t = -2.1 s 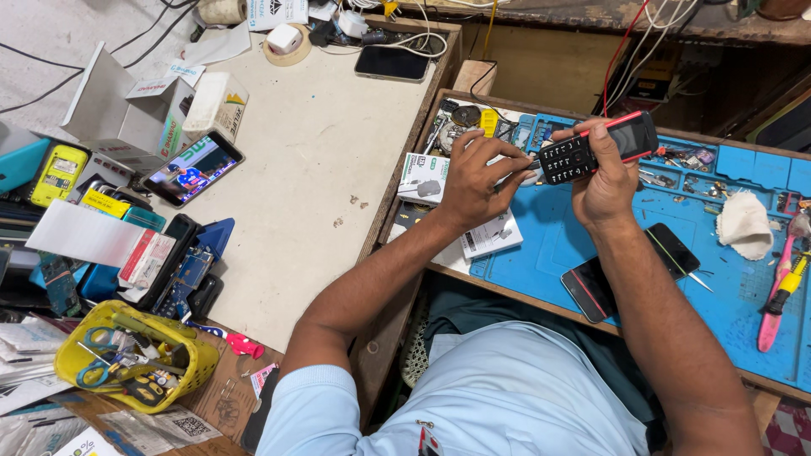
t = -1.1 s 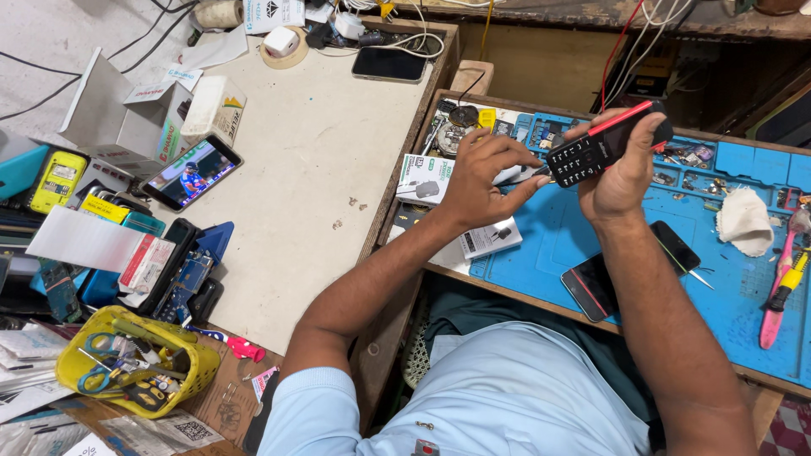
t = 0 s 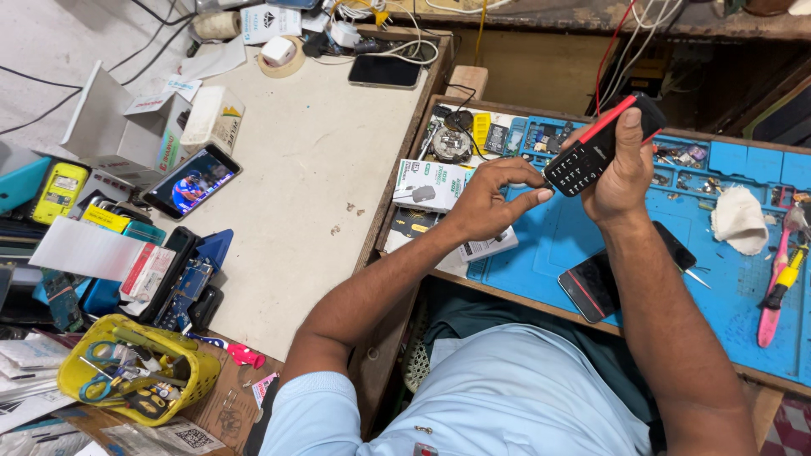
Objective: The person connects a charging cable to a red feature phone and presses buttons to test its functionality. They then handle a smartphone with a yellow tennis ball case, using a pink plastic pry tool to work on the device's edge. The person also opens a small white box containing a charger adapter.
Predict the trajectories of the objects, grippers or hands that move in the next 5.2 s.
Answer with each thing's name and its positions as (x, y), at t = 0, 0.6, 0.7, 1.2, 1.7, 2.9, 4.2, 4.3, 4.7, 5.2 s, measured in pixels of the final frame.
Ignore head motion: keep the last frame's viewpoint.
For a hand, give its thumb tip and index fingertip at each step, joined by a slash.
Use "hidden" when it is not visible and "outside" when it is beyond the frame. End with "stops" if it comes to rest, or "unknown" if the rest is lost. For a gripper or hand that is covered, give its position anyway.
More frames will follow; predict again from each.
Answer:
red and black feature phone: (603, 144) (584, 116) (582, 119) (575, 122) (574, 124) (570, 116) (572, 128) stops
black charging cable: (471, 142) (468, 143) (467, 144) (466, 141) (468, 143) (452, 104) (445, 101) stops
left hand: (545, 196)/(544, 191) (537, 181)/(538, 174) (535, 181)/(535, 174) (531, 180)/(531, 182) (530, 180)/(530, 185) (551, 188)/(528, 114) (509, 165)/(501, 127) (498, 155)/(496, 140) stops
right hand: (639, 113)/(598, 131) (571, 130)/(596, 96) (568, 134)/(627, 84) (557, 142)/(632, 79) (555, 144)/(629, 82) (558, 141)/(640, 83) (576, 135)/(623, 93) (578, 134)/(624, 93) (571, 135)/(616, 95) (569, 134)/(613, 93)

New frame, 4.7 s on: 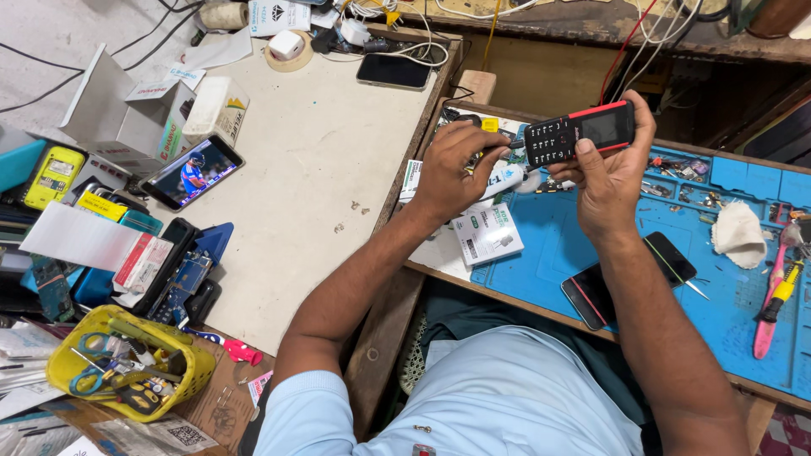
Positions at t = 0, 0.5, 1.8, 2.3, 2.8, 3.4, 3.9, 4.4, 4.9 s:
left hand: (504, 152)/(503, 145) (505, 150)/(504, 142) (507, 167)/(506, 143) (505, 165)/(504, 150) (506, 165)/(506, 152) (508, 165)/(507, 156) (505, 164)/(507, 155) (512, 172)/(511, 147) (511, 169)/(509, 151)

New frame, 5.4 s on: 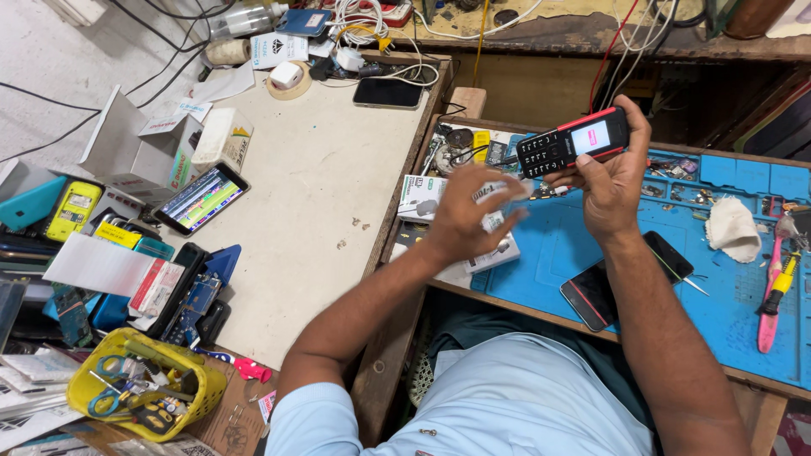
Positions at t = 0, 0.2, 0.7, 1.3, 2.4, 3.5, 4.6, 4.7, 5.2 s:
left hand: (520, 223)/(523, 204) (541, 355)/(554, 344) (539, 356)/(543, 345) (541, 356)/(542, 345) (544, 354)/(547, 346) stops
right hand: (581, 155)/(620, 104) (585, 153)/(626, 102) (583, 155)/(624, 104) (584, 155)/(625, 104) (585, 156)/(628, 105) (593, 156)/(640, 97) (589, 153)/(635, 95) (588, 153)/(634, 96) (588, 155)/(632, 102)

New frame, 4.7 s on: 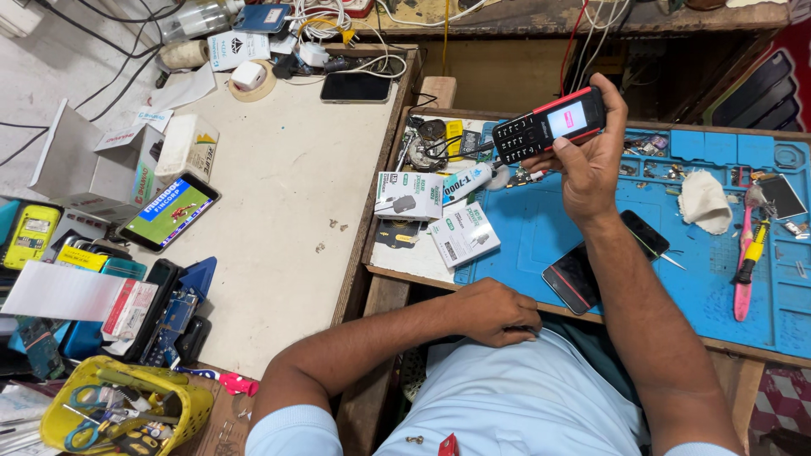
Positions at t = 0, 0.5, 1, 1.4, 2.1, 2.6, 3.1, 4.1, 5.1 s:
red and black feature phone: (549, 125) (549, 126) (549, 126) (549, 126) (457, 84) (352, 90) (305, 114) (307, 122) (307, 122)
black charging cable: (445, 143) (444, 145) (444, 144) (444, 144) (395, 120) (390, 138) (369, 144) stops
left hand: (530, 341)/(532, 332) (531, 342)/(532, 333) (531, 342)/(532, 333) (530, 341)/(532, 332) (524, 344)/(526, 334) (521, 342)/(524, 330) (509, 321)/(522, 309) (510, 341)/(516, 329) (515, 336)/(519, 320)
right hand: (558, 138)/(598, 78) (557, 140)/(597, 84) (557, 140)/(596, 85) (557, 138)/(598, 83) (459, 78)/(462, 51) (323, 79)/(314, 65) (267, 101)/(256, 89) (478, 110)/(470, 89) (782, 299)/(781, 290)

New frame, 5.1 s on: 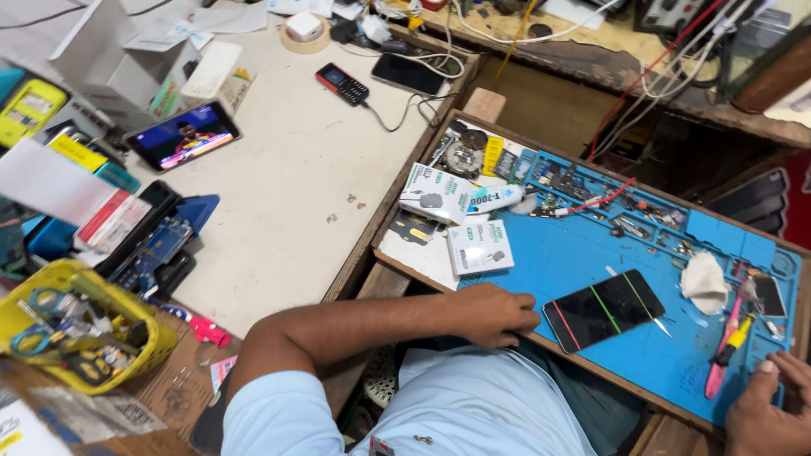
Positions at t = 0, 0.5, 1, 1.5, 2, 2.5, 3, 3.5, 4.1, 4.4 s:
smartphone with yellow ball-pattern case: (603, 310) (603, 310) (603, 310) (603, 310) (603, 310) (603, 310) (629, 324) (608, 282) (589, 329) (578, 322)
yellow and black screwdriver: (734, 342) (734, 342) (734, 342) (734, 342) (734, 342) (734, 342) (734, 342) (750, 357) (799, 374) (794, 374)
left hand: (512, 344)/(520, 330) (512, 319)/(515, 312) (503, 313)/(506, 308) (502, 329)/(517, 326) (481, 321)/(492, 316) (513, 332)/(524, 326) (609, 356)/(643, 286) (613, 282)/(628, 265) (592, 322)/(610, 310) (581, 317)/(606, 294)
right hand: (762, 380)/(764, 372) (747, 386)/(785, 386) (791, 397)/(797, 395) outside (809, 375)/outside (645, 362)/(687, 298) (670, 341)/(701, 314) (737, 353)/(765, 355) (803, 371)/outside (768, 345)/(786, 349)

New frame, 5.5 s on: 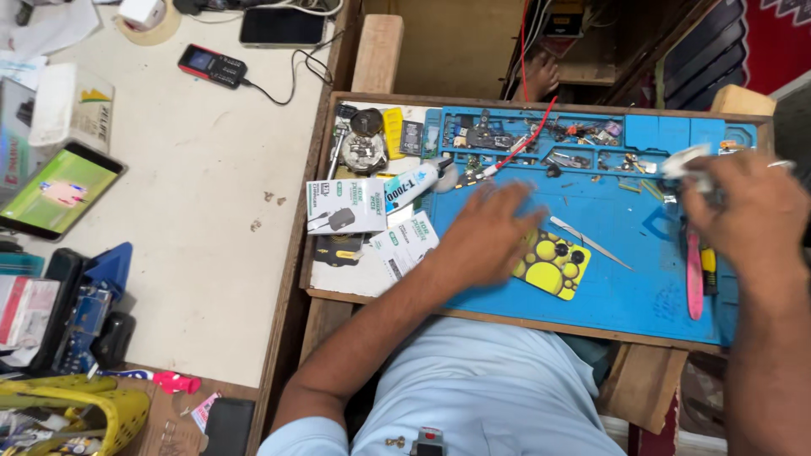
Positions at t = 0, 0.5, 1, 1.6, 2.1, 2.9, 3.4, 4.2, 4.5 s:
white cloth: (688, 163) (684, 158) (683, 156) (668, 167) stops
red power lead: (537, 129) (530, 96) outside stops
T-7000 glue tube: (411, 185) (411, 185) (411, 185) (411, 185) (411, 185) (419, 156) (430, 144) stops
white charger box: (346, 205) (346, 205) (346, 205) (346, 205) (337, 228) (289, 202) (305, 213) (410, 236) (428, 233)
left hand: (517, 253)/(538, 212) (518, 132)/(529, 122) (460, 71)/(470, 38) (343, 200)/(351, 157) (342, 258)/(342, 188) (285, 236)/(280, 151) (297, 234)/(318, 160) (406, 250)/(398, 207) (415, 249)/(415, 220)
right hand: (675, 190)/(687, 179) (649, 201)/(676, 174) (646, 210)/(668, 172) (571, 159)/(553, 131) (530, 153)/(538, 135) (454, 169)/(447, 147) (440, 201)/(437, 164) (426, 263)/(427, 219) (442, 254)/(448, 216)

